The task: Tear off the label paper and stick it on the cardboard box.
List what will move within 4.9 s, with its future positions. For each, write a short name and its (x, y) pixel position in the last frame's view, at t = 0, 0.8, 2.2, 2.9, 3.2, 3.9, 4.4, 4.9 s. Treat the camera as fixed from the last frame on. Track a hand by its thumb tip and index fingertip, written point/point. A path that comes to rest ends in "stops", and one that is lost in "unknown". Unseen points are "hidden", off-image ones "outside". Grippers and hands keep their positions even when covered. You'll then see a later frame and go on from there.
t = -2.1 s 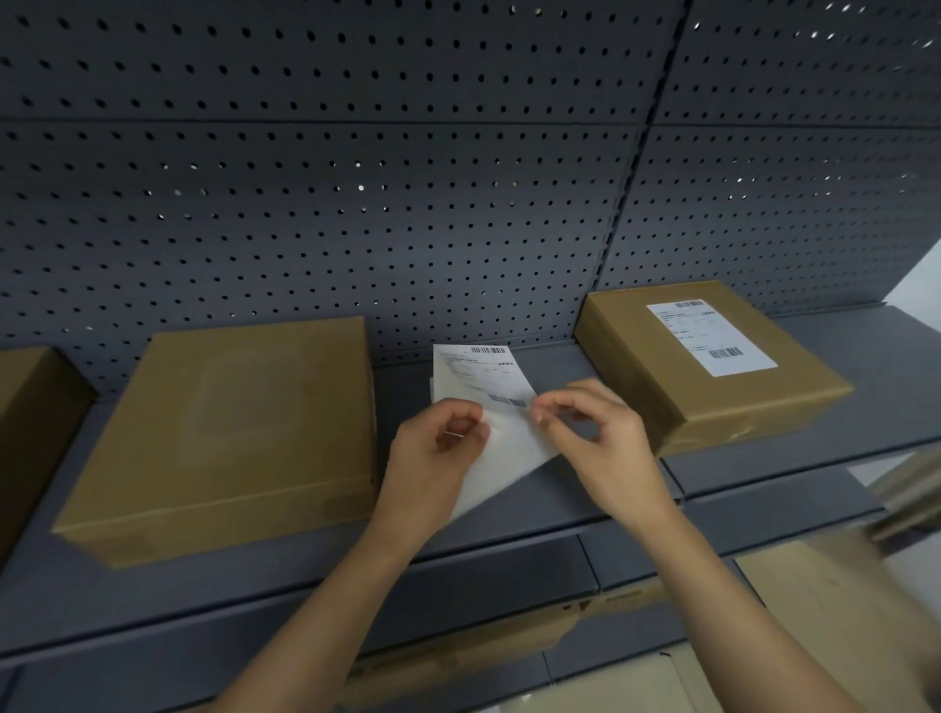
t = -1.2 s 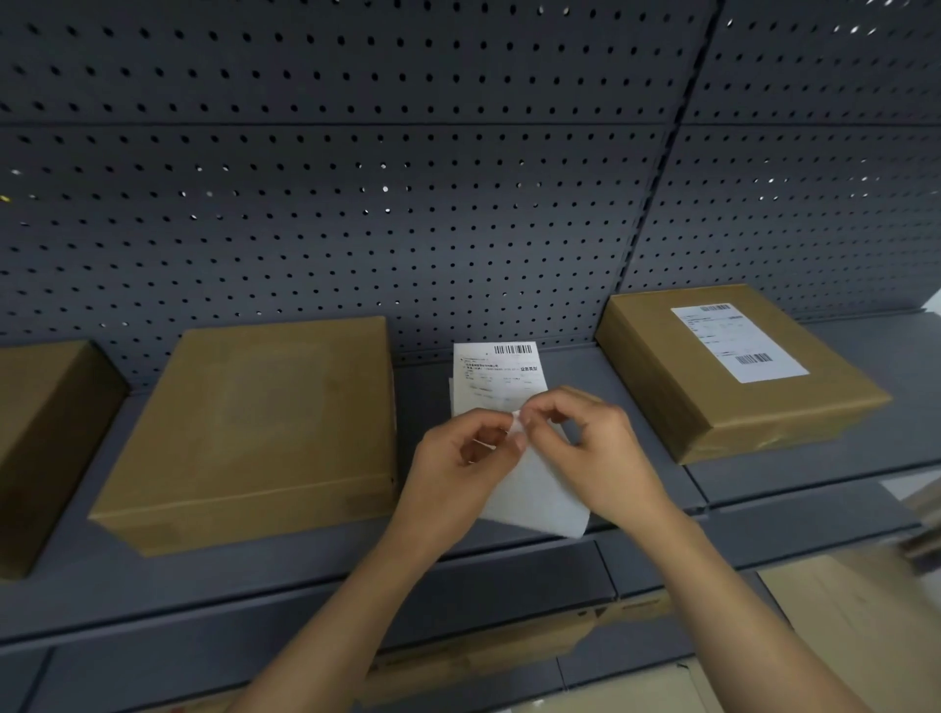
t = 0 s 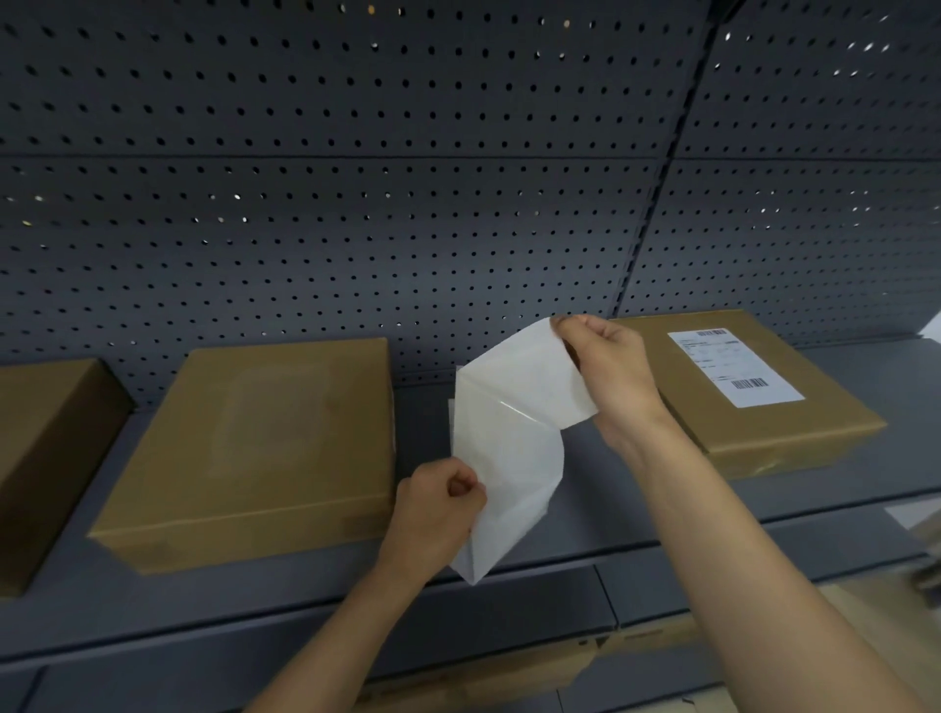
white shipping label: (537, 370) (582, 311) (215, 397) (272, 372) (268, 380) (268, 391) (273, 397) (277, 398)
strip of label backing paper: (503, 463) (495, 499) (382, 493) stops
left hand: (476, 486)/(476, 502) (457, 558)/(457, 567) (190, 384)/(214, 399) (182, 390)/(205, 391) (192, 395)/(213, 400) (216, 444)/(221, 411) (226, 457)/(225, 416) (230, 455)/(231, 417)
right hand: (556, 322)/(555, 348) (614, 251)/(610, 268) (205, 419)/(193, 421) (316, 364)/(310, 394) (304, 364)/(296, 386) (282, 400)/(294, 390) (290, 425)/(298, 398) (294, 427)/(302, 404)

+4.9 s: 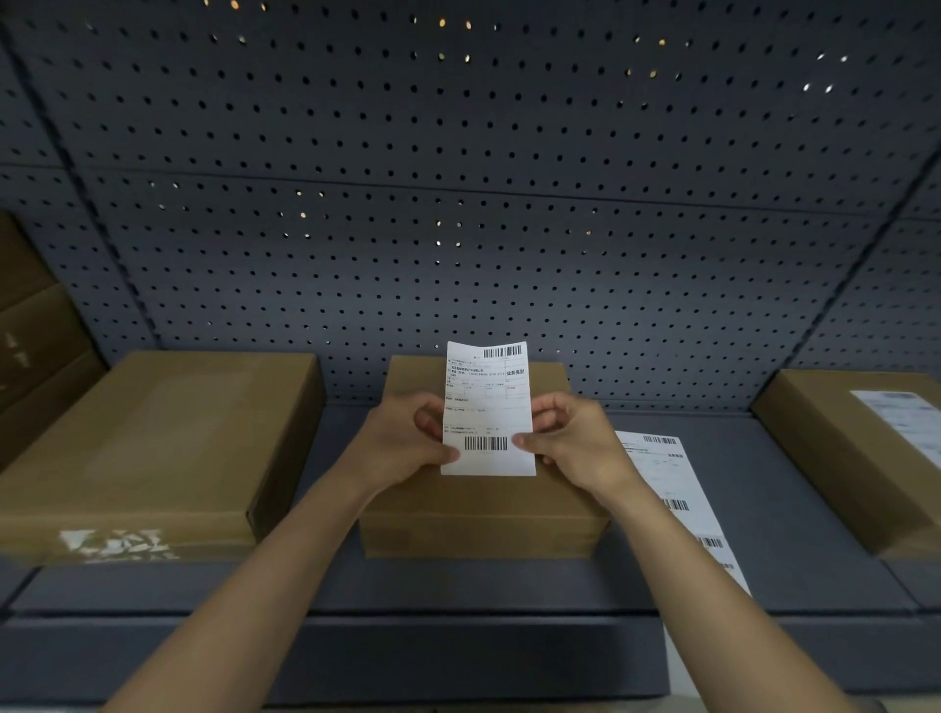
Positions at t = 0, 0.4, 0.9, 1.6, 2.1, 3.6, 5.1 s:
left hand: (459, 458)/(459, 422) (469, 465)/(465, 423) (469, 464)/(457, 412) (462, 428)/(430, 400) (454, 379)/(430, 374) (408, 394)/(388, 383) (408, 394)/(397, 388)
right hand: (514, 440)/(521, 419) (512, 443)/(520, 421) (514, 444)/(517, 414) (506, 435)/(526, 420) (510, 382)/(530, 392) (468, 405)/(453, 376) (437, 454)/(415, 415)

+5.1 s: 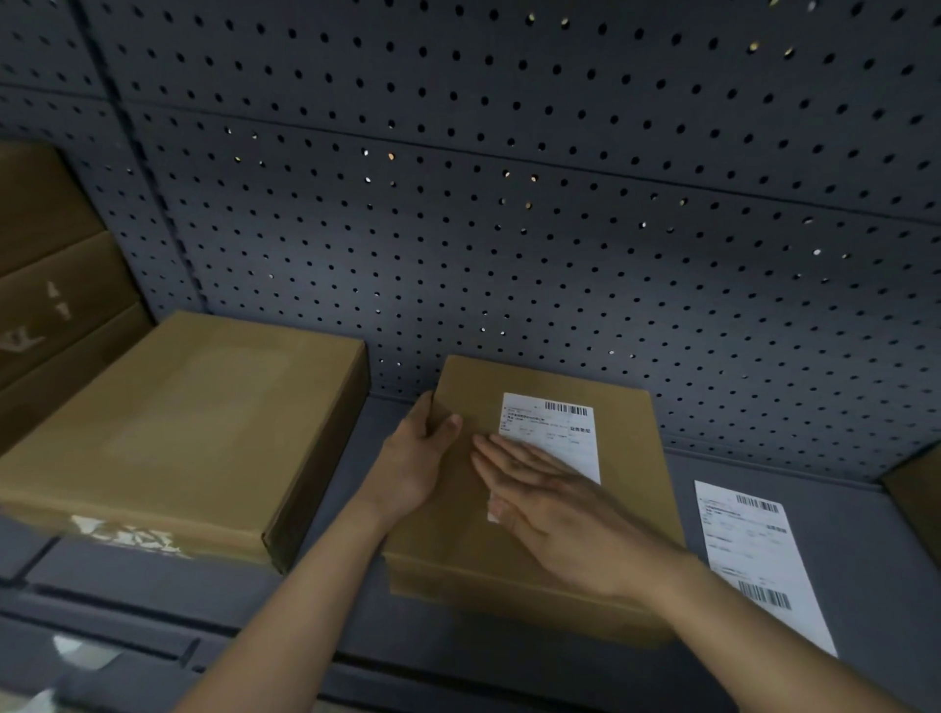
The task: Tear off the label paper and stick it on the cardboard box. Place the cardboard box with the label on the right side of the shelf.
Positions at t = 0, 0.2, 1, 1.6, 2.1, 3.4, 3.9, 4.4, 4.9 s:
plain cardboard box: (532, 495) (532, 495) (532, 495) (532, 495) (532, 495) outside outside outside outside
white shipping label: (548, 438) (548, 438) (548, 438) (548, 438) (548, 438) outside outside outside outside
left hand: (461, 409)/(449, 394) (457, 412)/(457, 393) (457, 411)/(459, 399) (457, 411)/(448, 393) (432, 431)/(416, 404) outside outside outside outside
right hand: (488, 498)/(467, 440) (492, 452)/(482, 399) (489, 505)/(496, 434) (537, 420)/(550, 380) (671, 486)/(679, 460) unknown

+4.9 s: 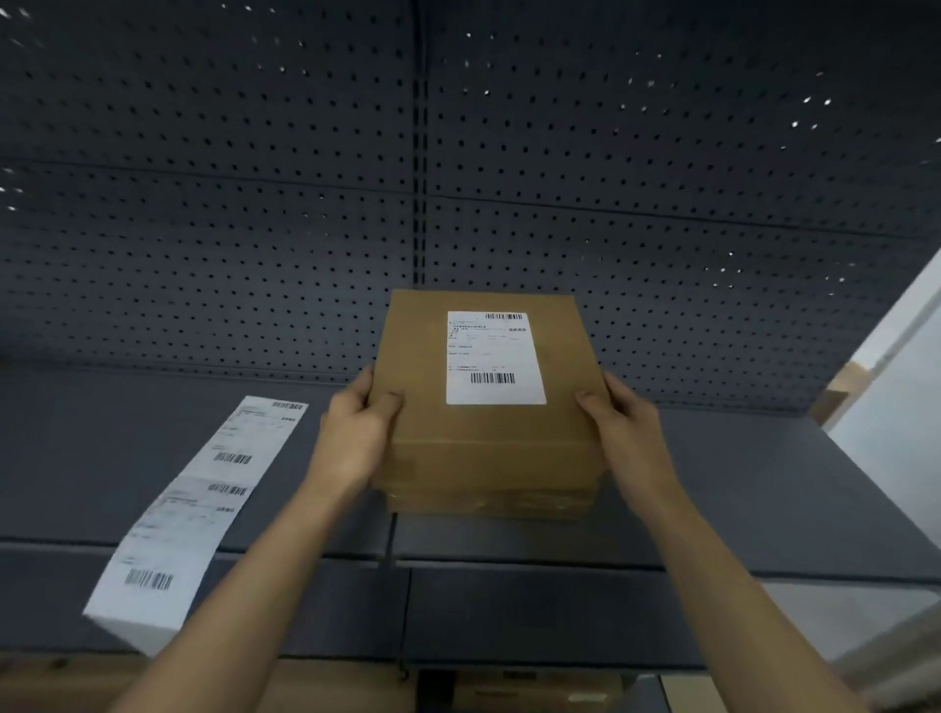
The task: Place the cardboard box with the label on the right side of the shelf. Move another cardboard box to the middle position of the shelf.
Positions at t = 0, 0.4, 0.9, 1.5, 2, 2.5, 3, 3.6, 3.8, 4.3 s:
plain cardboard box: (488, 393) (490, 387) (487, 388) (499, 377) stops
white shipping label: (493, 357) (494, 348) (493, 348) (469, 347) stops
left hand: (396, 387)/(409, 365) (405, 365)/(420, 357) (403, 366)/(415, 358) (291, 422)/(295, 402) outside outside outside outside outside outside
right hand: (582, 388)/(569, 368) (575, 374)/(562, 360) (573, 369)/(560, 368) (479, 387)/(467, 376) outside outside outside outside outside outside

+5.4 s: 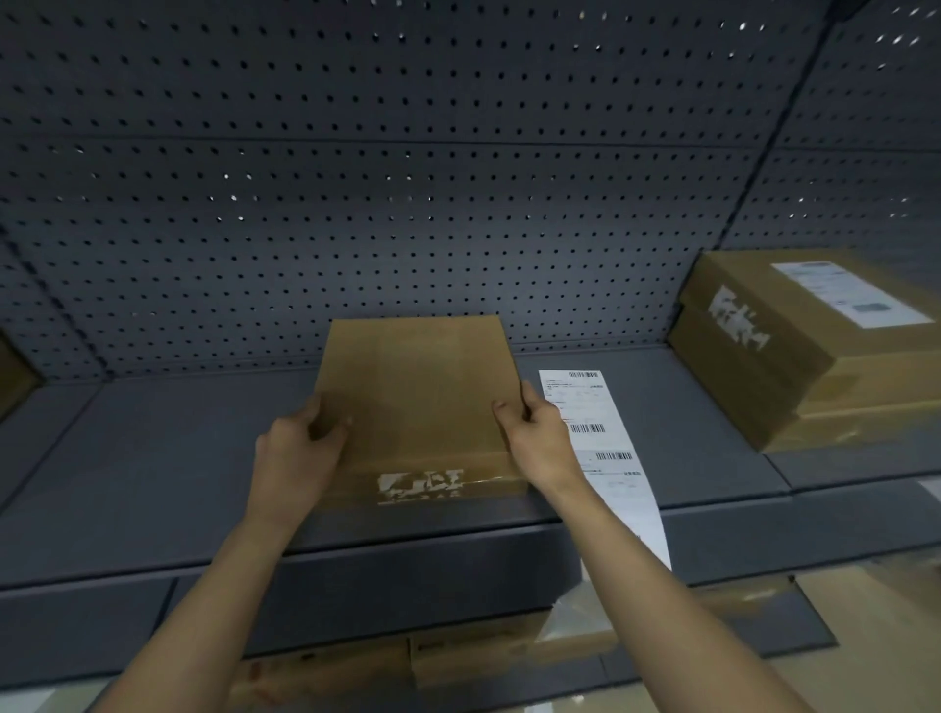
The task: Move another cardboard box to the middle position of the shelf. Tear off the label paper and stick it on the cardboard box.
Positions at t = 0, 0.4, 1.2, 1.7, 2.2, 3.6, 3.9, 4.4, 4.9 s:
cardboard box with torn sticker residue: (419, 407) (418, 403) (399, 399) stops
white shipping label: (625, 500) (625, 500) (625, 500) (625, 500) (619, 497) (617, 463) (621, 466) (644, 437) (667, 421)
strip of label backing paper: (612, 470) (612, 470) (612, 470) (612, 470) (609, 487) (615, 529) (623, 526) (620, 508) (612, 483)
left hand: (347, 414)/(318, 389) (342, 404)/(317, 374) (451, 421)/(461, 410) (566, 576)/(561, 563) (590, 575)/(594, 583) (608, 513)/(614, 523) (596, 508)/(602, 526) (578, 495)/(590, 505) (568, 509)/(578, 517)
right hand: (498, 402)/(507, 381) (492, 395)/(507, 375) (585, 423)/(574, 431) (605, 565)/(626, 573) (613, 576)/(614, 558) (630, 509)/(635, 516) (653, 474)/(651, 485) (683, 419)/(685, 436) (720, 396)/(715, 410)

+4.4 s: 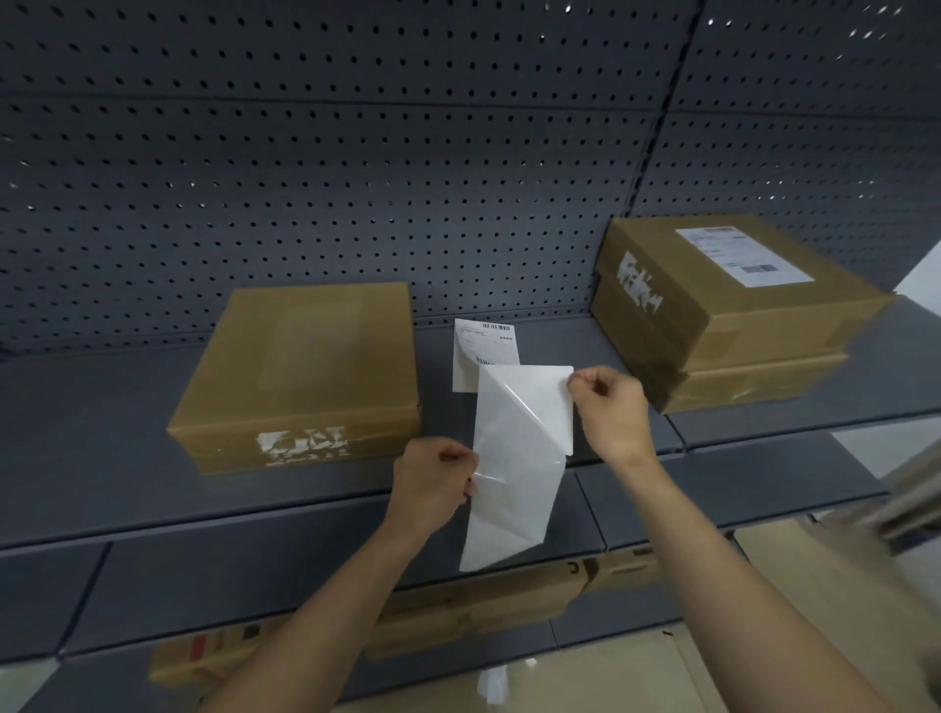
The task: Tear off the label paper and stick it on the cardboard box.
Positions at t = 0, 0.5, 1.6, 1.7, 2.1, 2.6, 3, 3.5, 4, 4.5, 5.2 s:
white shipping label: (541, 400) (564, 384) (584, 365) (586, 362) (602, 344) (577, 310) (510, 306) (306, 342) (289, 341) (307, 321) (295, 311)
strip of label backing paper: (512, 468) (504, 444) (499, 435) (498, 435) (495, 458) (495, 468) (453, 467) stops
left hand: (469, 456)/(479, 465) (460, 470)/(468, 477) (454, 490)/(458, 502) (452, 492)/(454, 507) (454, 496)/(456, 511) (465, 486)/(466, 505) (438, 444)/(453, 456) (295, 341)/(348, 361) (247, 353)/(274, 350) (258, 327)/(285, 332) (257, 330)/(259, 323)
right hand: (572, 379)/(572, 396) (606, 356)/(600, 370) (659, 341)/(643, 349) (662, 339)/(646, 345) (679, 329)/(659, 326) (643, 304)/(627, 304) (579, 308)/(566, 306) (383, 381)/(375, 375) (286, 409)/(301, 383) (361, 325)/(352, 334) (328, 323)/(334, 325)

